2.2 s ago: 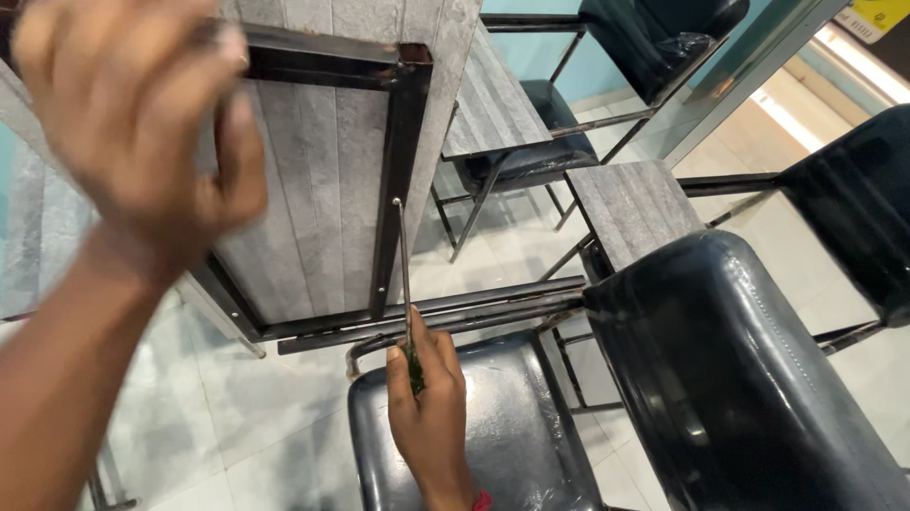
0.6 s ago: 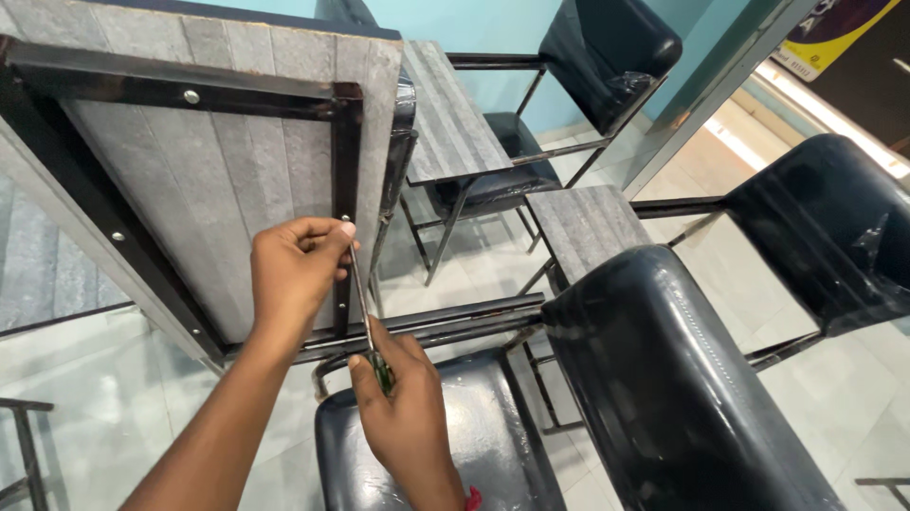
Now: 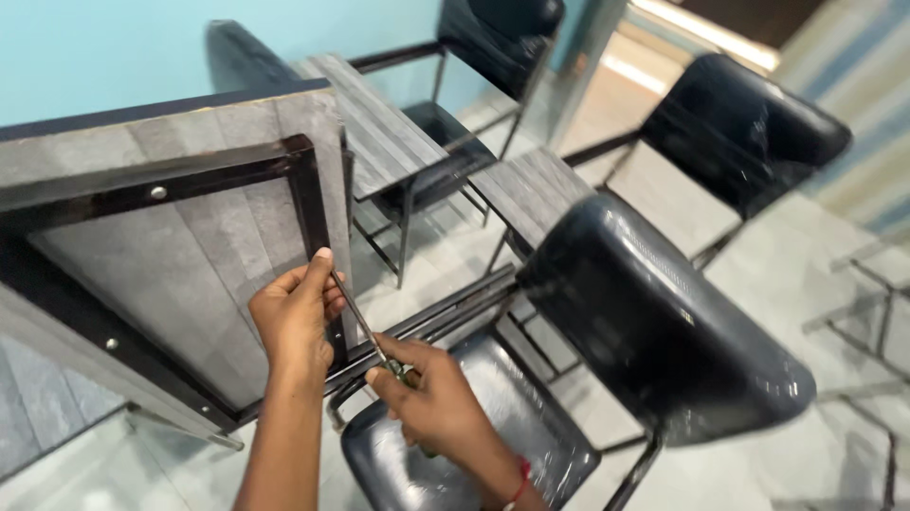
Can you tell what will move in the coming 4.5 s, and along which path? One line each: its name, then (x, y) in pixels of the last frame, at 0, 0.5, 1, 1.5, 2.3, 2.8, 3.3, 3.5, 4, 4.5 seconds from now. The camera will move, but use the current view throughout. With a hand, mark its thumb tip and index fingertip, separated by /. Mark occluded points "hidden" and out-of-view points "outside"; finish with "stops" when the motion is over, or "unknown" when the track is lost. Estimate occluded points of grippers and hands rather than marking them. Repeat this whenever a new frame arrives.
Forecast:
green-handled screwdriver: (382, 358) (356, 355) (358, 355) (349, 352) (358, 350) (362, 346) (359, 347) stops
right hand: (369, 375)/(369, 343) (337, 379)/(349, 337) (391, 371)/(365, 359) (353, 395)/(354, 334) (361, 391)/(362, 341) (389, 360)/(356, 350) (366, 386)/(364, 338) (357, 392)/(366, 346) (351, 380)/(354, 347) (371, 364)/(363, 345)

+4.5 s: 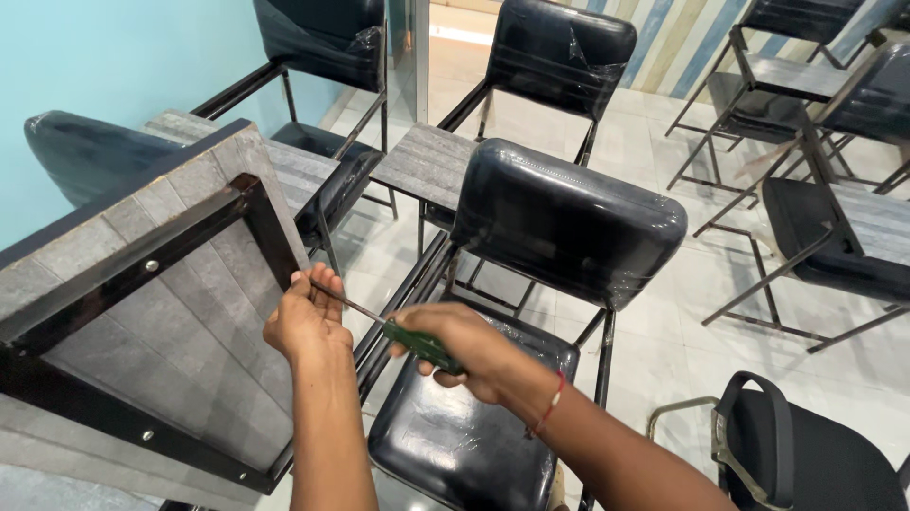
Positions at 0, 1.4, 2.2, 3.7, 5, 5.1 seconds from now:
green-handled screwdriver: (384, 324) (400, 325) (405, 326) (402, 353) (396, 319) (396, 319)
left hand: (297, 273)/(311, 273) (310, 298)/(324, 290) (307, 282)/(318, 279) (312, 281)/(313, 279) (300, 278)/(306, 281) (299, 278)/(306, 279)
right hand: (404, 324)/(387, 318) (419, 347)/(394, 318) (431, 353)/(409, 319) (427, 363)/(395, 355) (414, 317)/(385, 323) (414, 322)/(387, 317)

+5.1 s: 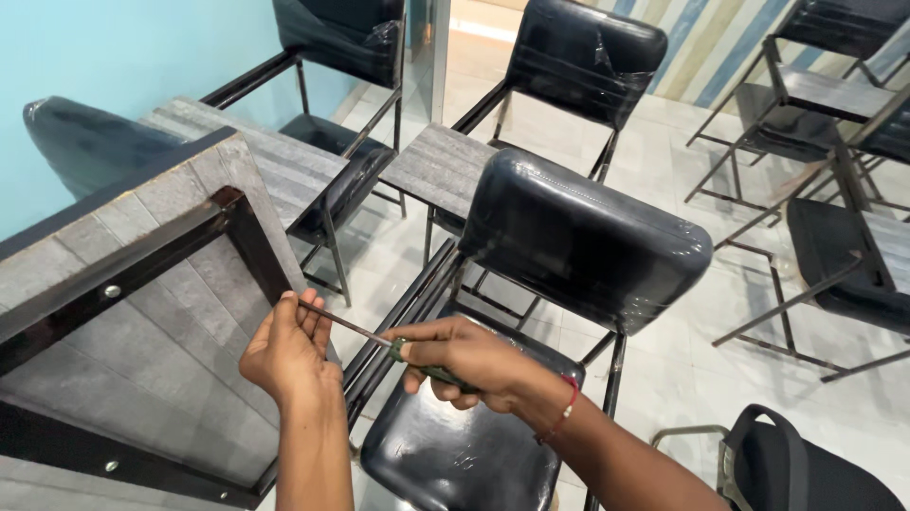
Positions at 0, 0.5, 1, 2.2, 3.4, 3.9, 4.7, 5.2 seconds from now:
green-handled screwdriver: (388, 345) (375, 348) (383, 355) (377, 362) (376, 359) (389, 353) (385, 350) (371, 357)
left hand: (289, 294)/(297, 295) (291, 295)/(302, 297) (284, 295)/(288, 296) (286, 295)/(299, 297) (279, 293)/(294, 292) (266, 292)/(275, 297) (289, 296)/(300, 294) (282, 301)/(301, 298)
right hand: (407, 349)/(379, 340) (403, 383)/(380, 345) (400, 368)/(378, 348) (391, 375)/(389, 350) (406, 376)/(385, 376) (418, 384)/(399, 342) (419, 366)/(393, 348) (397, 374)/(388, 344)

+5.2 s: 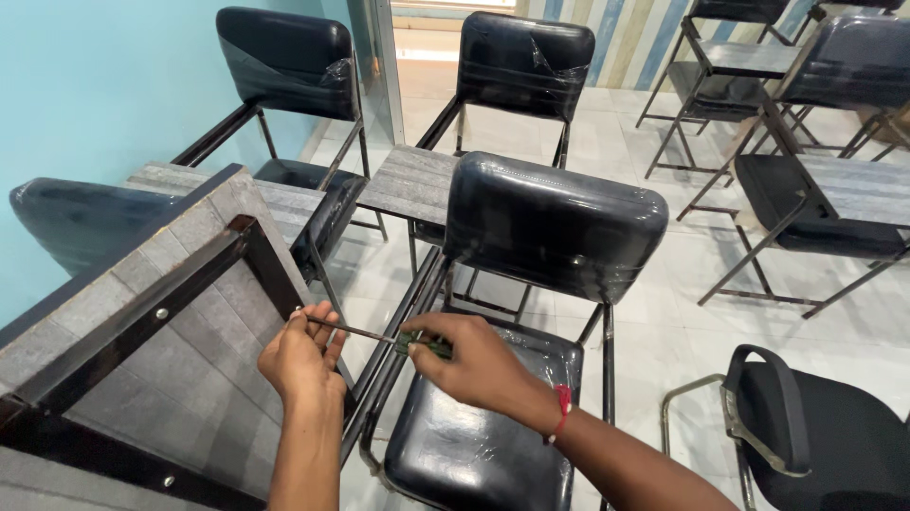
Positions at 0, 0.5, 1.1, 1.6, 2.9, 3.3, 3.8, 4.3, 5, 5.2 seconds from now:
green-handled screwdriver: (391, 339) (398, 349) (393, 349) (383, 338) (394, 345) (380, 365) (389, 367) (417, 431) outside outside
left hand: (298, 313)/(313, 308) (302, 309)/(317, 307) (296, 315)/(313, 308) (295, 309)/(311, 308) (298, 316)/(311, 309) (293, 319)/(307, 312) (303, 315)/(319, 312) (328, 353)/(339, 340) outside/(266, 501) outside/(238, 501)
right hand: (417, 349)/(403, 327) (425, 371)/(406, 341) (427, 352)/(398, 344) (422, 362)/(389, 326) (423, 373)/(405, 338) (434, 332)/(408, 360) (406, 396)/(412, 364) (417, 455)/(427, 470) outside outside

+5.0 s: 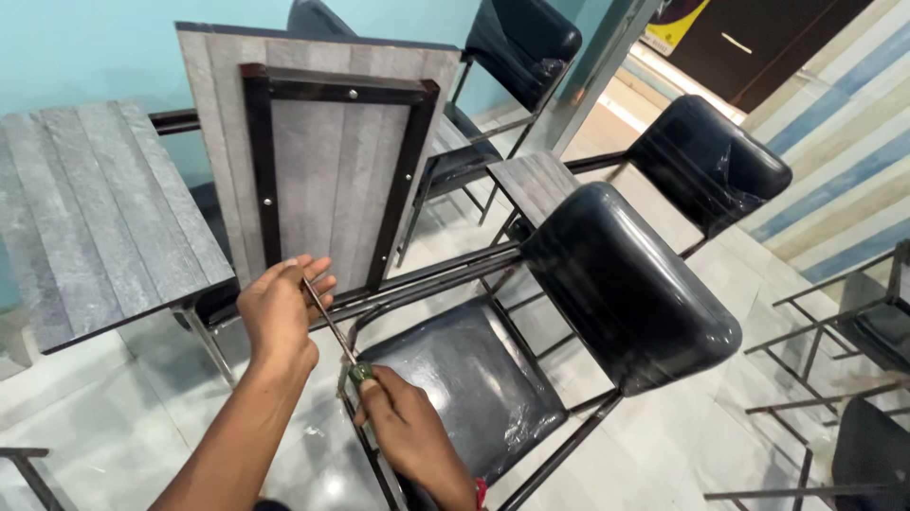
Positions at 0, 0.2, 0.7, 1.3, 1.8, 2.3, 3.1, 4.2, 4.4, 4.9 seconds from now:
green-handled screwdriver: (353, 361) (333, 346) (303, 298) (301, 300) (298, 296) (296, 282) (294, 283) (281, 288) (284, 296) (282, 304)
left hand: (297, 266)/(309, 260) (282, 253)/(295, 247) (278, 217)/(291, 220) (281, 216)/(292, 217) (271, 215)/(285, 216) (276, 201)/(283, 208) (277, 206)/(280, 207) (273, 202)/(279, 208) (279, 208)/(288, 215) (284, 222)/(297, 229)
right hand: (366, 385)/(356, 385) (351, 368)/(342, 363) (304, 334)/(323, 305) (300, 334)/(321, 307) (298, 335)/(317, 301) (294, 317)/(314, 286) (289, 305)/(297, 270) (304, 303)/(283, 302) (295, 325)/(282, 309) (277, 344)/(291, 304)

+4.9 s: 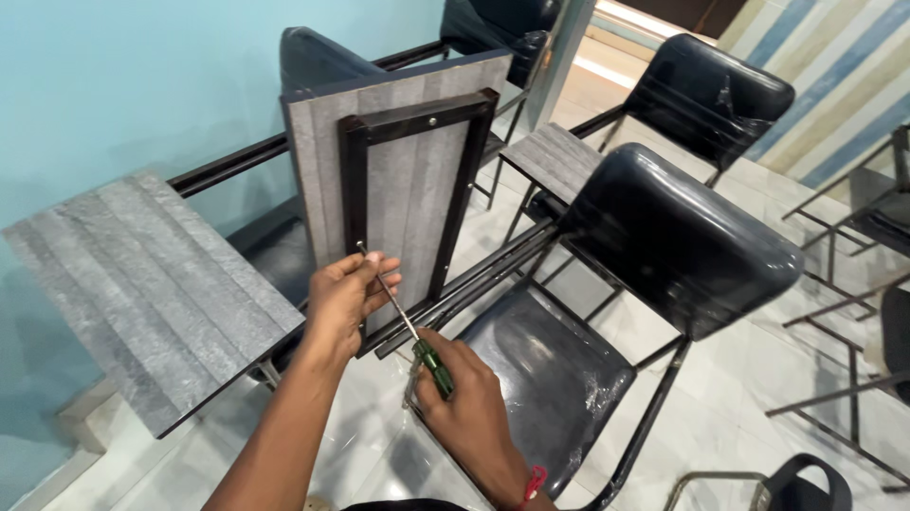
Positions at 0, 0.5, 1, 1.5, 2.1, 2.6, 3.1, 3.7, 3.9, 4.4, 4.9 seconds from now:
green-handled screwdriver: (414, 335) (415, 331) (418, 312) (415, 310) (410, 318) (421, 309) stops
left hand: (376, 254)/(386, 257) (373, 247)/(384, 252) (352, 235)/(366, 238) (351, 236)/(363, 235) (351, 235)/(361, 232) (353, 233)/(364, 232) (353, 231)/(366, 233) (352, 236)/(365, 235) (360, 233)/(368, 235) (363, 233)/(374, 233) (376, 235)/(378, 234)
right hand: (422, 374)/(422, 333) (429, 355)/(413, 331) (431, 347)/(427, 309) (438, 326)/(420, 324) (420, 335)/(413, 323) (432, 344)/(432, 306) (432, 333)/(424, 311) (440, 322)/(414, 318) (424, 333)/(416, 316) (443, 321)/(421, 324) (436, 348)/(431, 312)

